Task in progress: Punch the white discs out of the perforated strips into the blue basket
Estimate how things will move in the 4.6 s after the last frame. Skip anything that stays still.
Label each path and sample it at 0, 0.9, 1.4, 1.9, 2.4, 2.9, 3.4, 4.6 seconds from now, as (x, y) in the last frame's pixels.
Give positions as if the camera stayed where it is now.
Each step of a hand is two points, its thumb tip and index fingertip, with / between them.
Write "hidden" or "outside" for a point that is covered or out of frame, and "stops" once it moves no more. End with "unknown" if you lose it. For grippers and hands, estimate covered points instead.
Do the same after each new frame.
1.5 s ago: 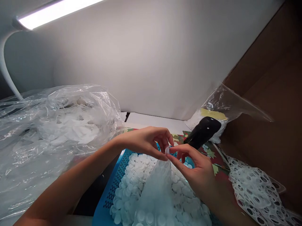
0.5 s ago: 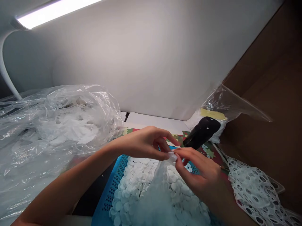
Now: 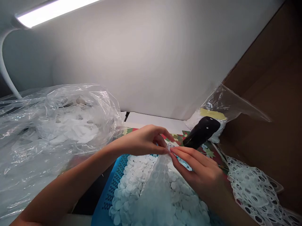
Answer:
left hand: (169, 152)/(174, 144) (166, 151)/(178, 144) (170, 153)/(178, 140) (174, 163)/(170, 146) (169, 159)/(164, 167) (166, 161)/(161, 169) (167, 163)/(158, 169) (161, 158)/(163, 168)
right hand: (174, 157)/(171, 152) (188, 143)/(186, 144) (177, 165)/(181, 164) (176, 153)/(175, 158) (172, 158)/(166, 157) (171, 161)/(167, 162) (182, 155)/(183, 158) (187, 159)/(190, 165)

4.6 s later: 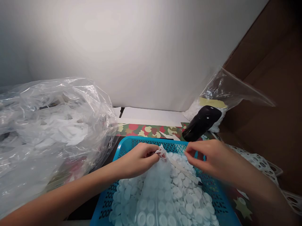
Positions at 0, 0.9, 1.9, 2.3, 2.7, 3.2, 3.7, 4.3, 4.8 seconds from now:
left hand: (159, 155)/(162, 165) (160, 167)/(155, 172) (159, 159)/(161, 167) (167, 163)/(158, 166) (164, 163)/(161, 166) (166, 166)/(163, 163) (162, 163)/(162, 160) (160, 167)/(158, 164) (164, 164)/(161, 159)
right hand: (187, 154)/(191, 159) (174, 162)/(171, 164) (178, 156)/(179, 161) (175, 162)/(173, 166) (187, 150)/(191, 154) (176, 161)/(169, 160) (177, 162)/(173, 166) (182, 161)/(182, 166) (186, 153)/(186, 159)

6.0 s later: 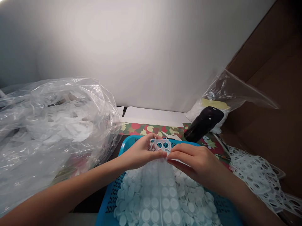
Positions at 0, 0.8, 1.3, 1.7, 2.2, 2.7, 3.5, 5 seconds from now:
left hand: (168, 154)/(163, 143) (170, 161)/(169, 143) (169, 163)/(171, 145) (169, 164)/(172, 151) (172, 165)/(173, 146) (166, 166)/(169, 139) (169, 169)/(171, 142) (173, 166)/(177, 147)

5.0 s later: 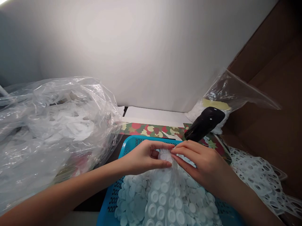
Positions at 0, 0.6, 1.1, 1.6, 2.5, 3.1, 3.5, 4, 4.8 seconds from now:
left hand: (174, 166)/(178, 148) (173, 166)/(177, 145) (172, 168)/(177, 143) (173, 170)/(178, 144) (172, 174)/(177, 142) (172, 175)/(178, 144) (170, 174)/(178, 145) (166, 170)/(181, 143) (169, 171)/(177, 144)
right hand: (178, 157)/(172, 155) (177, 153)/(175, 155) (186, 146)/(189, 149) (173, 157)/(168, 157) (191, 150)/(194, 153) (174, 168)/(169, 169) (172, 164)/(168, 170) (174, 164)/(174, 169) (177, 165)/(172, 167)

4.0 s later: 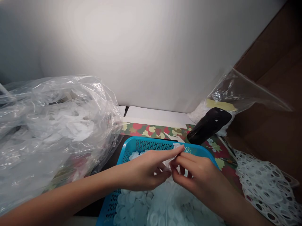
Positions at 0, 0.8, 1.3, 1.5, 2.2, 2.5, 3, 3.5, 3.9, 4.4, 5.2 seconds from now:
translucent white perforated disc strip: (166, 196) (168, 195) (168, 194) (168, 194) (170, 197) (170, 196) (174, 192) (181, 195) (185, 196) (184, 194) (189, 199)
left hand: (169, 175)/(186, 146) (172, 176)/(181, 147) (171, 176)/(176, 143) (170, 178)/(178, 144) (170, 179)/(179, 146) (169, 174)/(182, 144) (170, 164)/(182, 138) (171, 161)/(180, 157) (189, 172)/(191, 174) (184, 169)/(182, 172) (171, 150)/(170, 154)
right hand: (177, 168)/(177, 174) (181, 170)/(175, 172) (178, 169)/(174, 173) (182, 167)/(179, 171) (192, 170)/(192, 178) (199, 169)/(199, 166) (190, 185)/(177, 163) (193, 177)/(190, 179) (195, 178)/(195, 181) (191, 177)/(191, 182) (197, 182)/(192, 181)

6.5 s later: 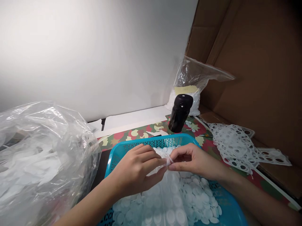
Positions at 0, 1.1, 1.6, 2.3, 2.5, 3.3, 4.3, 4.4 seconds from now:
left hand: (164, 167)/(169, 165) (163, 169)/(162, 166) (162, 169)/(162, 169) (148, 155)/(142, 164) (156, 163)/(154, 167) (160, 163)/(160, 163) (150, 153)/(151, 157) (148, 150)/(148, 155)
right hand: (171, 171)/(169, 168) (171, 169)/(171, 159) (171, 172)/(166, 161) (173, 166)/(174, 157) (171, 167)/(169, 153) (169, 178)/(172, 177) (173, 169)/(163, 166) (173, 169)/(165, 170)

